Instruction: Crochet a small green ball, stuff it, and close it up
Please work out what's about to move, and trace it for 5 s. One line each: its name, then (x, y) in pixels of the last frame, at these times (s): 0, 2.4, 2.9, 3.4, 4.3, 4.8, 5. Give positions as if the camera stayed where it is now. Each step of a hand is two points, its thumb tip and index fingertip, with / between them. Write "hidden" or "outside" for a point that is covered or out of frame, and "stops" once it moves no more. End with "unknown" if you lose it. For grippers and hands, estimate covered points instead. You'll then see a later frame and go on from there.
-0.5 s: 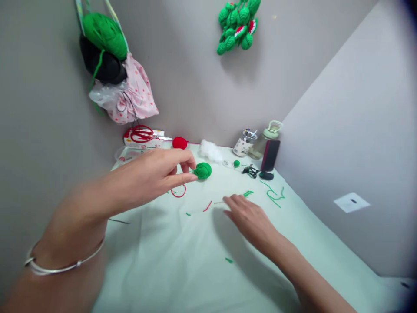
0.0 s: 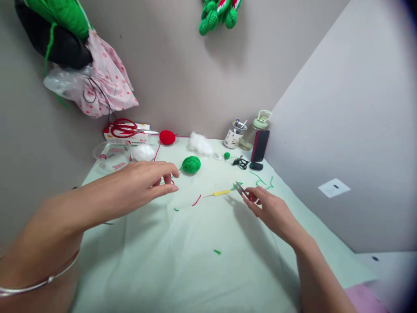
small red-handled thread snips: (241, 191) (205, 201) (242, 194) (236, 194) (239, 198) (239, 199) (233, 204)
green working yarn strand: hidden hidden (179, 175) (182, 180) (188, 190) stops
right hand: (244, 198)/(243, 196) (216, 205)/(213, 199) (249, 196)/(246, 192) (230, 195)/(225, 190) (254, 201)/(249, 203) (253, 201)/(245, 197) (243, 208)/(237, 208)

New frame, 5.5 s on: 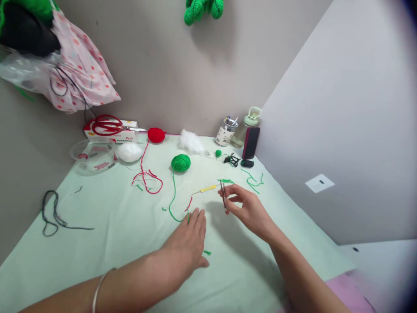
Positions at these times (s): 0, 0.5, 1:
small red-handled thread snips: (224, 197) (204, 204) (208, 201)
left hand: (206, 262)/(206, 220) (195, 275)/(205, 239) (199, 270)/(205, 238)
right hand: (224, 199)/(224, 199) (204, 202)/(206, 201) (207, 202)/(203, 198)

